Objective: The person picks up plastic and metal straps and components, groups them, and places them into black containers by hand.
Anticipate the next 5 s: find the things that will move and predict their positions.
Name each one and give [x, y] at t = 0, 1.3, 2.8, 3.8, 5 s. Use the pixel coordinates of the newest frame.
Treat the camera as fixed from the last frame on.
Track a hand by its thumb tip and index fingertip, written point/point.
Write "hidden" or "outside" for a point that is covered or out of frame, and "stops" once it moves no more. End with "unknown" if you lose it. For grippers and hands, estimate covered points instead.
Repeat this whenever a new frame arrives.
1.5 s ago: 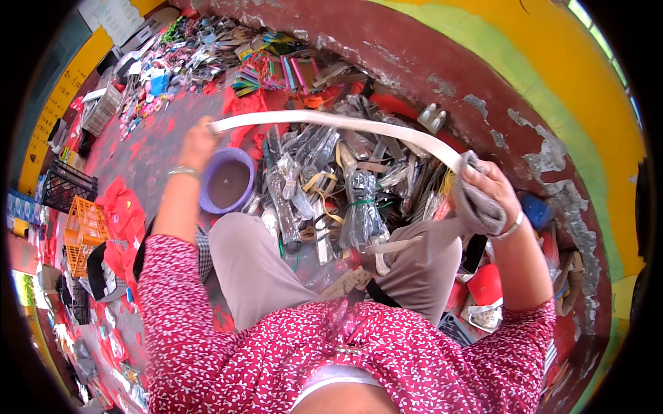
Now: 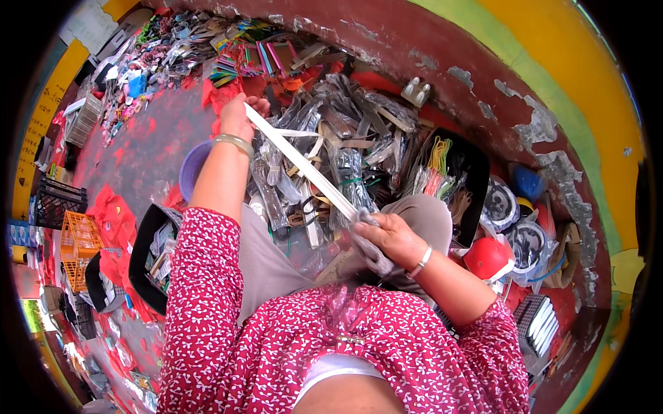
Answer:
white strap with metal clasps: [302, 164] [282, 133] [278, 157] [306, 168] [286, 165]
grey wiping cloth: [371, 246] [319, 183] hidden hidden [301, 177]
left hand: [241, 95]/[252, 99] [255, 103]/[265, 98] [260, 119]/[264, 115] [322, 139]/[334, 144] [291, 149]/[309, 157]
right hand: [356, 228]/[355, 234] [321, 170]/[315, 172] [309, 187]/[300, 181] [319, 153]/[316, 164] [313, 142]/[314, 124]

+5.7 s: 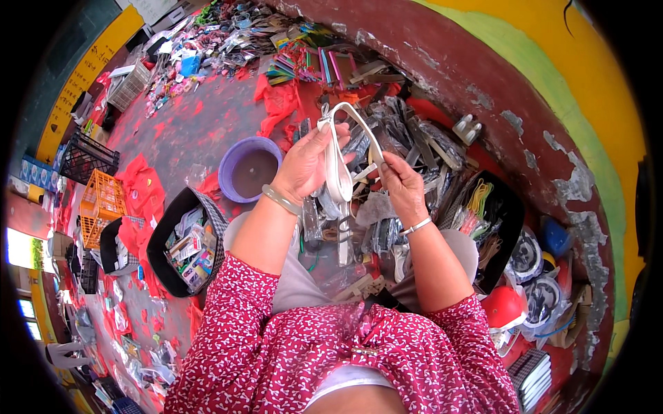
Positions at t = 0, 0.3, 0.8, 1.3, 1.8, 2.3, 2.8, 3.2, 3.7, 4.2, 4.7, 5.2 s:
white strap with metal clasps: [339, 160] [333, 155] [334, 155] [245, 156] [336, 174] [364, 183] [366, 179] [365, 176] [372, 184] [345, 166] [336, 170] [349, 160]
left hand: [323, 127]/[341, 130] [308, 117]/[330, 117] [322, 124]/[334, 118] [199, 115]/[218, 96] [332, 132]/[343, 129] [372, 159]/[377, 154] [375, 165]/[378, 159] [371, 159]/[375, 152] [379, 165]/[386, 165] [341, 144]/[351, 134] [330, 137]/[345, 135] [342, 130]/[357, 129]
right hand: [382, 166]/[378, 154] [363, 184]/[353, 177] [361, 183]/[352, 178] [354, 199]/[358, 198] [387, 161]/[383, 157] [390, 159]/[383, 160] [394, 156]/[385, 149] [388, 161]/[381, 149] [387, 161]/[385, 147] [390, 177]/[384, 183] [368, 173]/[368, 163] [368, 172]/[368, 153]

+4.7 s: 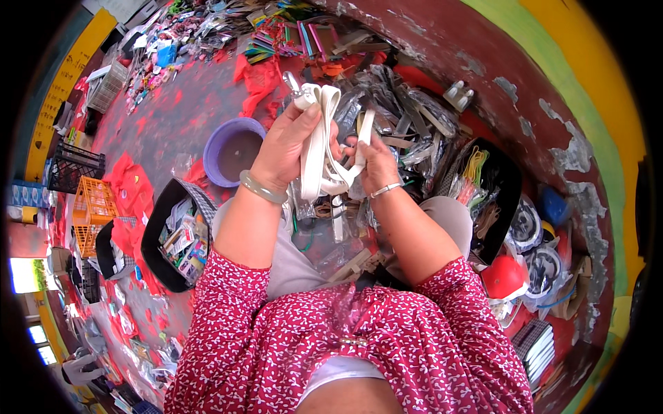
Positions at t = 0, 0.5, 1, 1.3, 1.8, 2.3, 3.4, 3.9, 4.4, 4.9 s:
white strap with metal clasps: [321, 145] [335, 133] [339, 137] [333, 136] [342, 140] [359, 142] [350, 141] [333, 140] [339, 142] [346, 147]
left hand: [310, 109]/[327, 106] [324, 101]/[341, 98] [319, 102]/[340, 101] [313, 101]/[334, 101] [322, 104]/[335, 110] [358, 130]/[363, 130] [344, 115]/[349, 111] [334, 114]/[339, 113] [338, 118]/[345, 109] [342, 120]/[350, 112]
right hand: [357, 145]/[356, 135] [357, 144]/[355, 124] [363, 142]/[362, 132] [340, 168]/[334, 155] [371, 143]/[364, 135] [369, 135]/[362, 138] [355, 153]/[357, 138] [379, 130]/[381, 127] [372, 130]/[364, 133] [385, 121]/[366, 132]

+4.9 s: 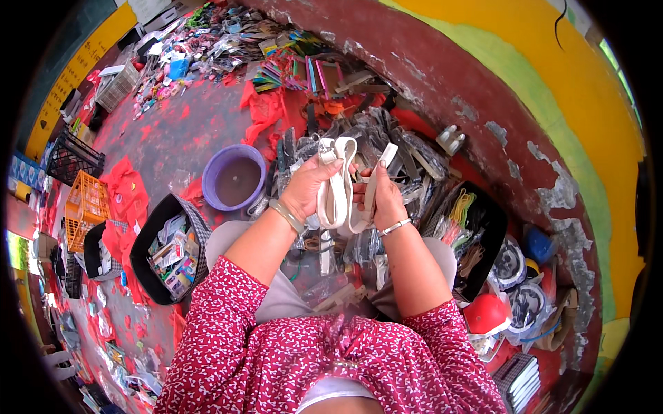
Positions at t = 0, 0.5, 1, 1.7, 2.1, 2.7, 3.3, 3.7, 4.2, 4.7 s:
white strap with metal clasps: [340, 186] [340, 177] [342, 185] [344, 188] [353, 181] [354, 177] [350, 172] [343, 181] stops
left hand: [339, 162]/[346, 154] [340, 163]/[344, 155] [340, 155]/[352, 146] [348, 161]/[352, 150] [350, 171]/[354, 170] [353, 174]/[353, 168] [355, 167]/[352, 156] [350, 167]/[354, 162] [343, 167]/[349, 165] [350, 165]/[356, 165]
right hand: [377, 164]/[359, 173] [352, 179]/[343, 175] [363, 173]/[354, 173] [359, 176]/[341, 173] [358, 177]/[351, 172] [361, 179]/[356, 172] [354, 179]/[354, 169] [352, 178]/[348, 175] [359, 176]/[351, 169] [354, 182]/[353, 174]

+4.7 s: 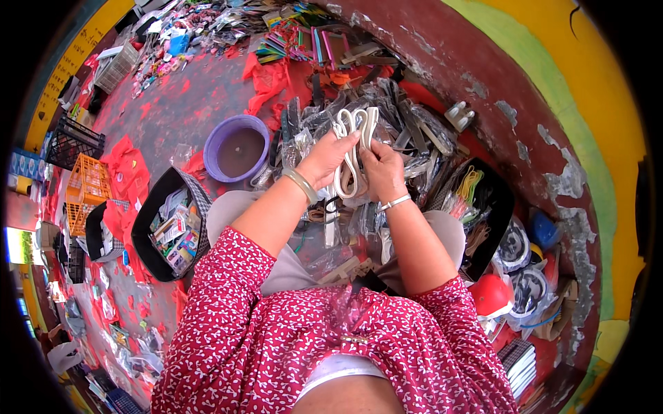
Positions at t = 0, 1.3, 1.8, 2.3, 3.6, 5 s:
white strap with metal clasps: [352, 150] [351, 147] [348, 144] [331, 134] [314, 118] [300, 118]
left hand: [359, 132]/[365, 132] [361, 133]/[370, 137] [359, 136]/[367, 138] [330, 117]/[343, 123] [294, 102]/[304, 104] [287, 100]/[296, 96]
right hand: [362, 150]/[361, 142] [358, 156]/[358, 138] [355, 155]/[355, 148] [334, 176]/[351, 133] [345, 130]/[340, 126] [343, 140]/[347, 136]

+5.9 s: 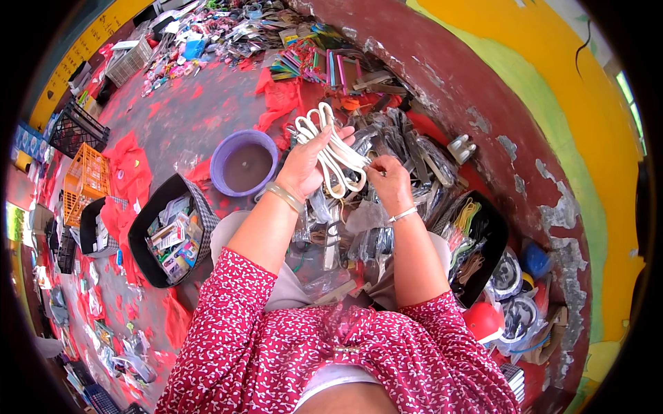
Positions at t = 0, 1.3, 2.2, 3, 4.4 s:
white strap with metal clasps: [331, 151] [345, 148] [484, 258] [470, 264] [467, 260]
left hand: [327, 128]/[336, 125] [342, 134]/[355, 136] [380, 173]/[381, 178] [386, 185]/[383, 189] [385, 203]/[383, 205]
right hand: [367, 170]/[373, 169] [359, 176]/[363, 163] [476, 258]/[485, 254] [462, 261]/[468, 267] [457, 252]/[471, 257]

